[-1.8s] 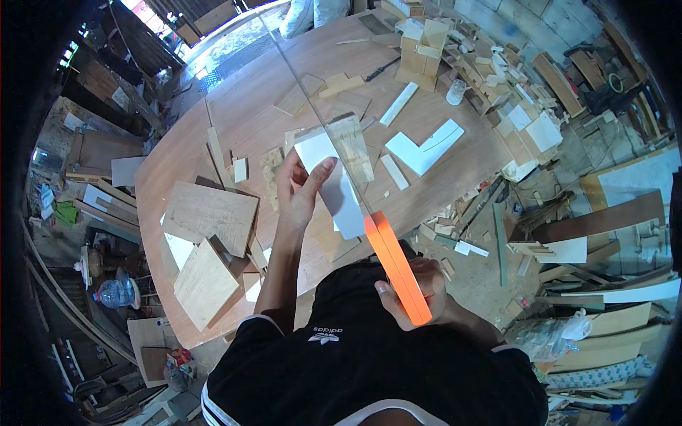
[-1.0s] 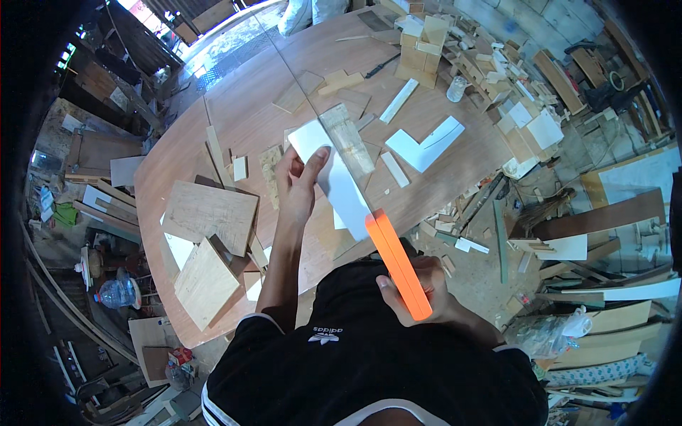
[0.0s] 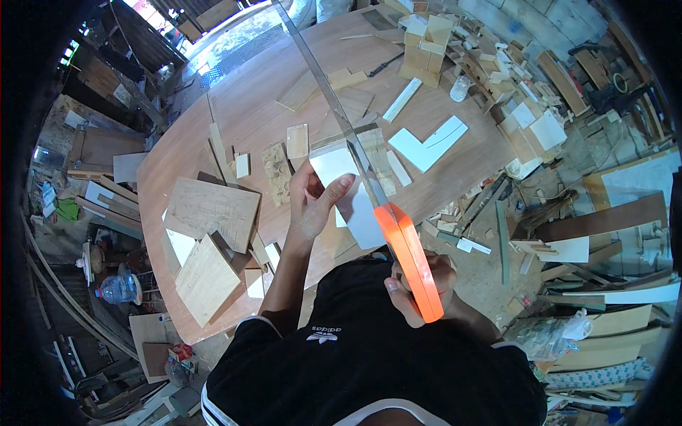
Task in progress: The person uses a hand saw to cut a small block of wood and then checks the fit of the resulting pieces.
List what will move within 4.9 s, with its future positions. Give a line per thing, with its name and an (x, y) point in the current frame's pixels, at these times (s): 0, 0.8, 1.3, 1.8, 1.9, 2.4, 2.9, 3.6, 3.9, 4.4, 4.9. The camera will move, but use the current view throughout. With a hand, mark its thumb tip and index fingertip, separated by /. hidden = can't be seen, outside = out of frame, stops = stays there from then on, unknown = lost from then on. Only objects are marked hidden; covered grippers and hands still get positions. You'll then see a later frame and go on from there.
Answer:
hand saw with orange handle: (379, 199) (384, 197) (373, 196) (379, 187) (372, 195) (372, 199) (389, 180) (394, 166) (392, 169) (378, 196) (413, 186)
joined wood piece with white panel: (352, 182) (350, 177) (351, 178) (358, 182) (348, 172) (345, 163) (371, 186) (371, 187) (369, 184) (346, 156) (352, 164)
left hand: (347, 178)/(341, 158) (343, 170)/(337, 152) (346, 177)/(340, 157) (351, 171)/(346, 156) (339, 160)/(336, 147) (335, 154)/(337, 146) (358, 168)/(356, 157) (357, 162)/(358, 150) (357, 160)/(358, 144) (334, 139)/(335, 126) (343, 156)/(338, 136)
right hand: (386, 284)/(399, 289) (390, 286)/(398, 287) (379, 279)/(393, 287) (381, 275)/(390, 277) (378, 278)/(386, 278) (381, 273)/(403, 287) (383, 266)/(389, 265) (387, 262)/(400, 271) (385, 261)/(404, 273) (378, 282)/(390, 285) (398, 276)/(413, 289)

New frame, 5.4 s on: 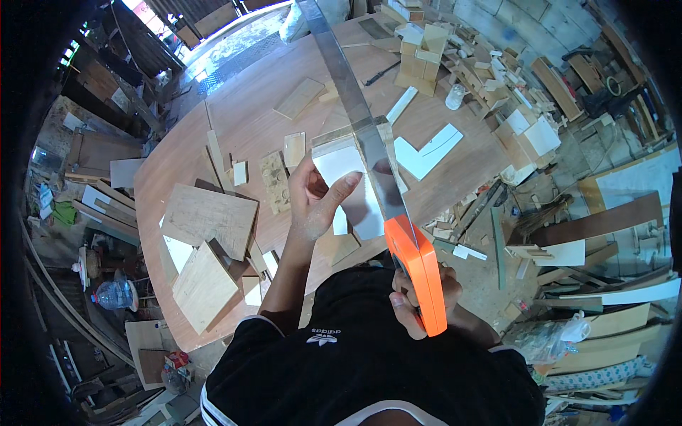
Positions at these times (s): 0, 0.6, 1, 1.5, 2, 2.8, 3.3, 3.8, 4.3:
hand saw with orange handle: (392, 209) (380, 206) (386, 182) (397, 186) (399, 183) (414, 168) (409, 151) (418, 176) (403, 168)
joined wood piece with white panel: (354, 176) (352, 178) (363, 188) (362, 178) (361, 186) (359, 193) (348, 211) (325, 207) (355, 190)
left hand: (354, 176)/(343, 150) (352, 179)/(344, 155) (359, 180)/(352, 157) (368, 177)/(357, 153) (367, 180)/(356, 165) (363, 183)/(355, 176) (336, 197)/(324, 175) (307, 193)/(297, 184) (340, 176)/(328, 170)
right hand: (392, 296)/(396, 296) (384, 293)/(389, 292) (380, 273)/(392, 280) (391, 272)/(406, 284) (398, 271)/(413, 280) (413, 244)/(429, 264) (398, 207)/(400, 199) (408, 225)/(410, 215) (383, 219)/(383, 206)

